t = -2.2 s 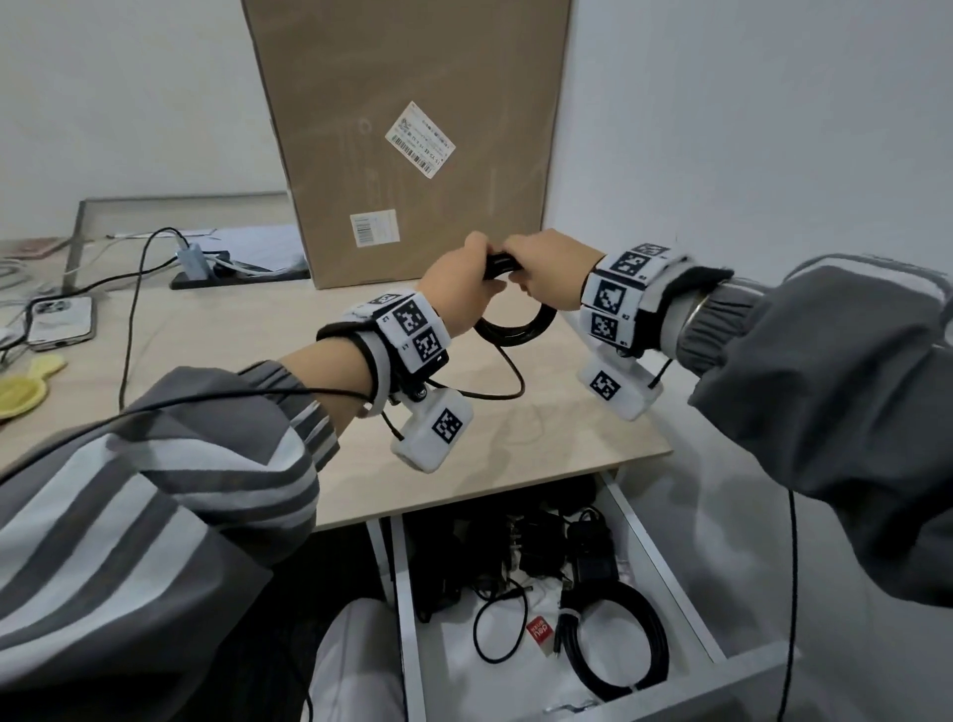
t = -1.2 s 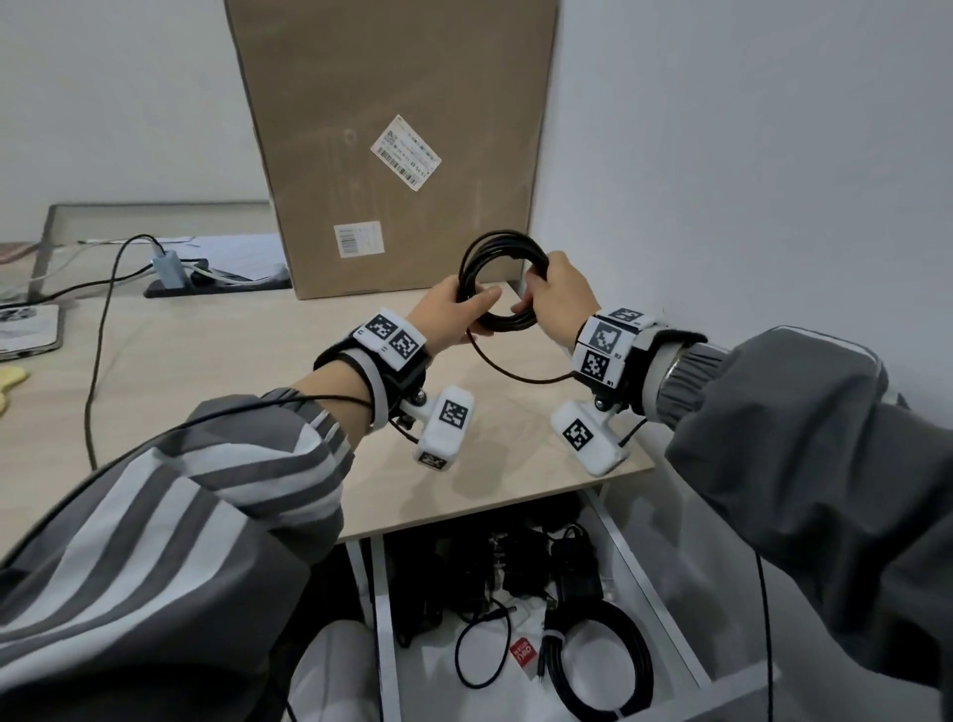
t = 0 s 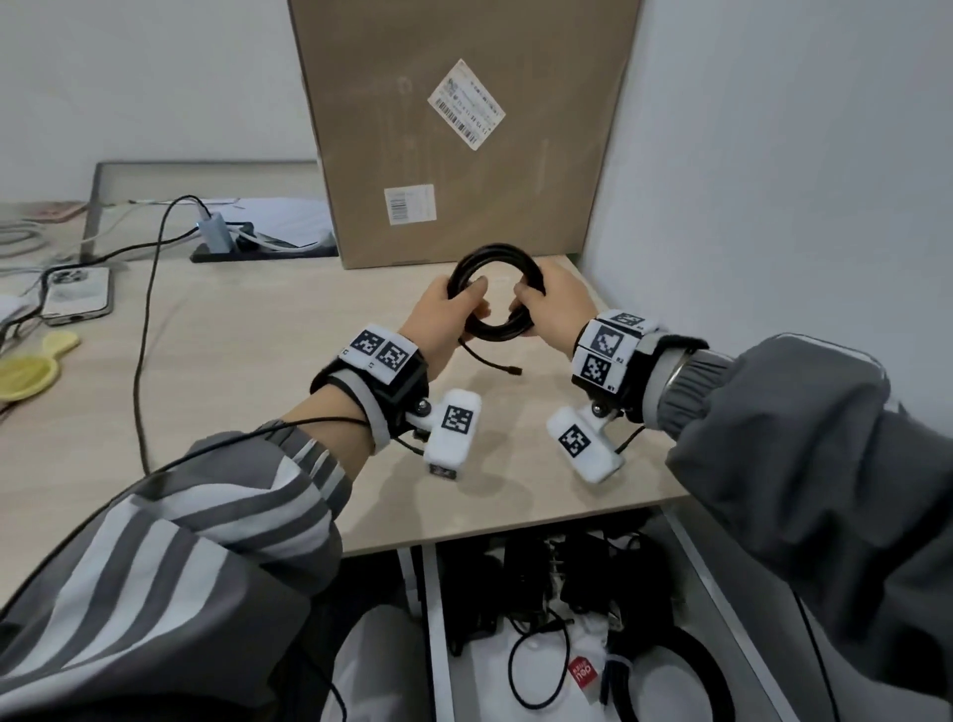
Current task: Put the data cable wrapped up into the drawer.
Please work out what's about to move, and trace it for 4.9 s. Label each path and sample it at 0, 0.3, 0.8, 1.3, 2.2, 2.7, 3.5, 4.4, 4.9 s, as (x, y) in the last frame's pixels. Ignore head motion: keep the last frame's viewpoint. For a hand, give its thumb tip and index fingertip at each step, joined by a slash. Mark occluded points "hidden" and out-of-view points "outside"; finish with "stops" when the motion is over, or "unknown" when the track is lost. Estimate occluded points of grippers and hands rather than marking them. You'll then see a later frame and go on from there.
coiled black data cable: (496, 292) (467, 281) (423, 287) (398, 286) (368, 285) (355, 281) (393, 284) (389, 296) (402, 300)
white zip tie: hidden hidden (476, 275) (476, 275) (433, 250) (390, 265) (384, 278) (380, 274) (399, 265)
left hand: (485, 282)/(482, 292) (449, 278)/(456, 292) (408, 270)/(408, 282) (360, 262)/(384, 279) (329, 264)/(355, 280) (317, 263)/(344, 277) (344, 257)/(385, 266) (359, 266)/(372, 263) (369, 270)/(382, 264)
right hand: (521, 283)/(518, 286) (486, 284)/(484, 290) (437, 298)/(436, 303) (404, 294)/(413, 306) (460, 261)/(450, 262) (413, 269)/(419, 276) (403, 288)/(394, 282) (397, 278)/(392, 272) (418, 227)/(402, 238)

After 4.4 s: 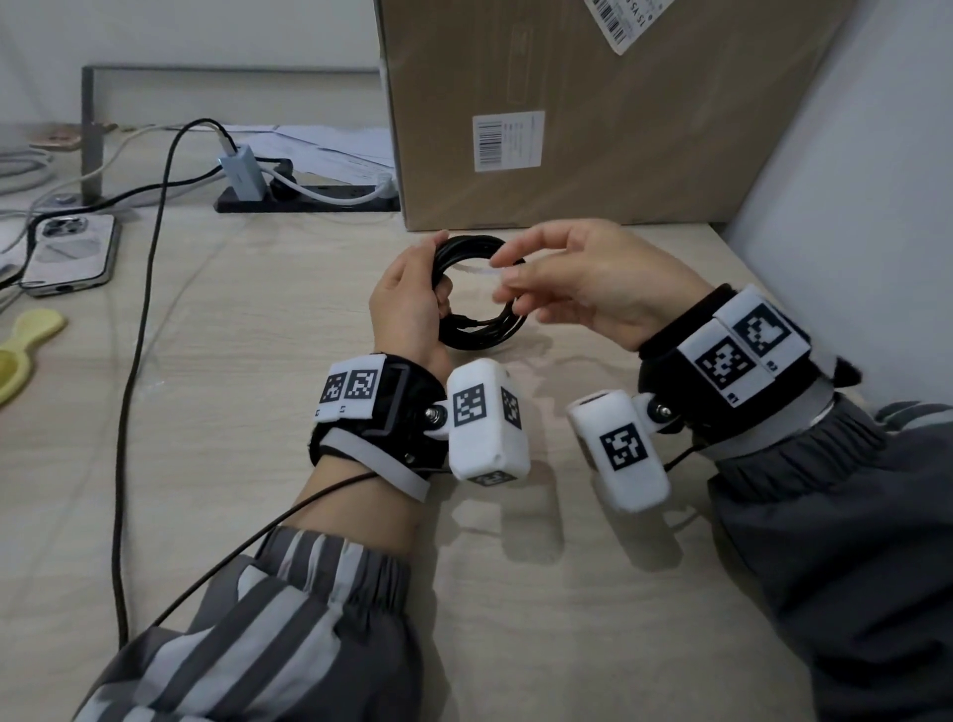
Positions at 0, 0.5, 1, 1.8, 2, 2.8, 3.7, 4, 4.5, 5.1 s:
coiled black data cable: (479, 292) (499, 299) (458, 272) (464, 244) (482, 239) (505, 284) (529, 360) (517, 356) (501, 347) (501, 343)
white zip tie: (482, 269) (516, 256) (495, 291) (487, 273) (500, 269) (510, 293) (518, 327) (510, 339) (508, 329) (514, 329)
left hand: (438, 243)/(457, 238) (452, 250)/(474, 241) (381, 247)/(423, 276) (388, 226)/(436, 259) (425, 225)/(470, 259) (427, 239)/(448, 292) (473, 255)/(491, 257) (474, 262)/(485, 272) (443, 282)/(462, 300) (457, 270)/(465, 294)
right hand: (503, 271)/(494, 260) (547, 186)/(517, 205) (518, 251)/(505, 256) (502, 252)/(482, 269) (520, 247)/(499, 264) (534, 267)/(529, 286) (553, 326)/(557, 354) (542, 324)/(543, 350) (531, 285)/(515, 304) (522, 312)/(528, 314)

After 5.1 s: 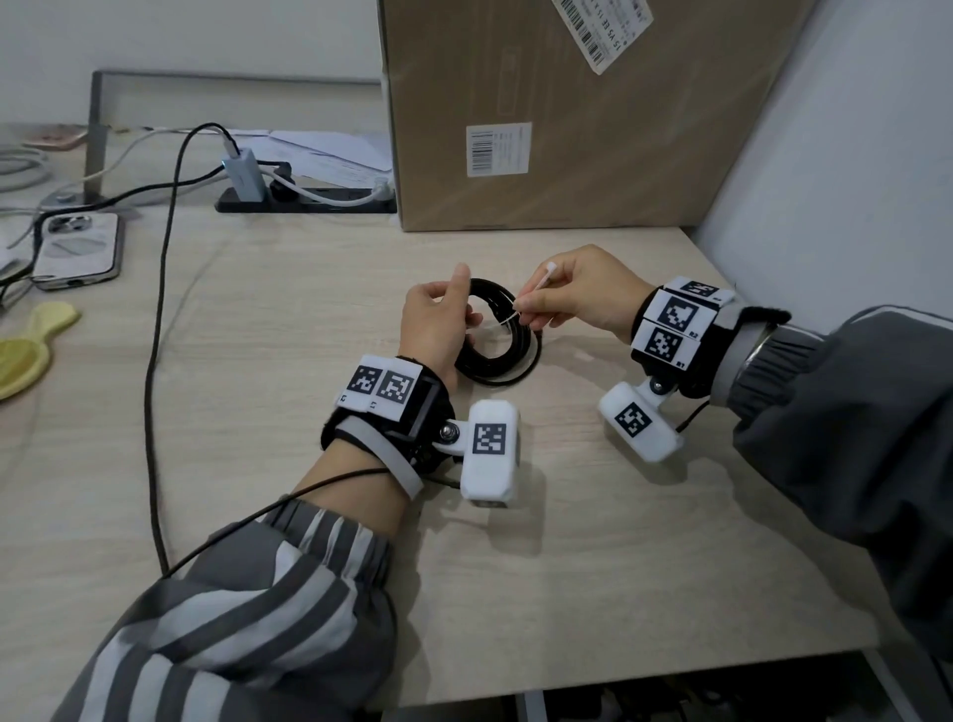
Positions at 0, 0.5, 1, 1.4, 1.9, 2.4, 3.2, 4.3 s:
white zip tie: (509, 317) (509, 319) (495, 305) (488, 299) (500, 308) (504, 293) (507, 291) (507, 283)
left hand: (456, 266)/(462, 288) (441, 273)/(464, 279) (460, 274)/(457, 289) (466, 256)/(474, 249) (455, 254)/(473, 233) (464, 253)/(486, 242) stops
right hand: (515, 303)/(520, 305) (515, 306)/(523, 307) (496, 281)/(497, 285) (500, 229)/(491, 204) (495, 232)/(478, 211) (484, 230)/(464, 215) (487, 235)/(466, 222) (490, 234)/(466, 224)

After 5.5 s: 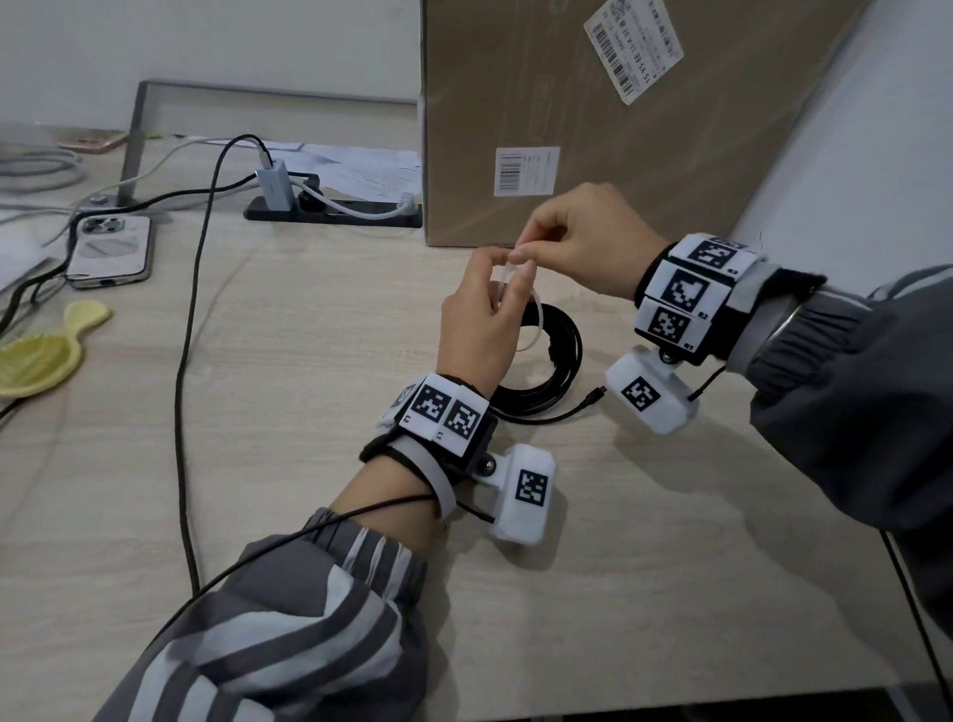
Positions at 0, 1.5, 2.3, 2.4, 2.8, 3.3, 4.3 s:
coiled black data cable: (535, 359) (498, 323) (813, 605) (870, 676) outside outside outside
white zip tie: (536, 313) (467, 283) (708, 537) (752, 605) outside outside hidden
left hand: (527, 259)/(525, 263) (456, 254)/(451, 276) (678, 487)/(701, 517) (715, 548)/(760, 579) outside outside outside
right hand: (511, 247)/(514, 255) (589, 276)/(589, 294) (877, 579)/(839, 577) outside/(896, 625) outside outside outside

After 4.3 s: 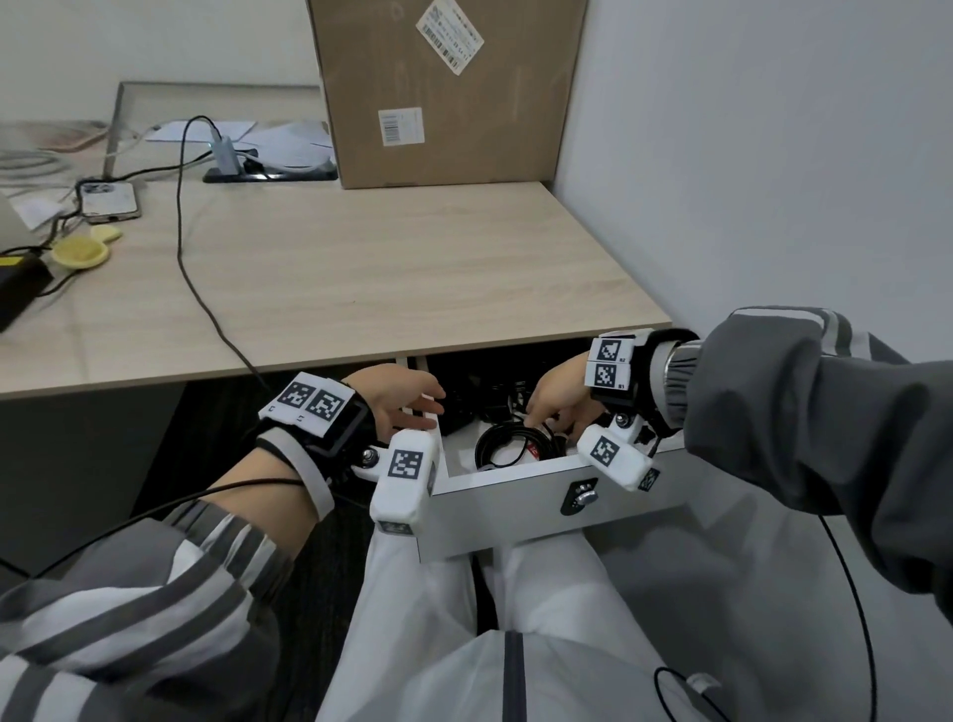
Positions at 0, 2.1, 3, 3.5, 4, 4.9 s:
white desk drawer: (548, 469) (548, 469) (538, 463) (525, 450) (513, 419) (507, 379)
left hand: (441, 393)/(444, 400) (520, 412)/(506, 428) (496, 418)/(508, 427) (419, 355)/(445, 347) (431, 374)/(440, 379) (367, 350)/(401, 319)
right hand: (533, 430)/(535, 430) (532, 394)/(521, 399) (577, 469)/(597, 462) (585, 476)/(588, 480) (551, 423)/(554, 421) (514, 371)/(523, 378)

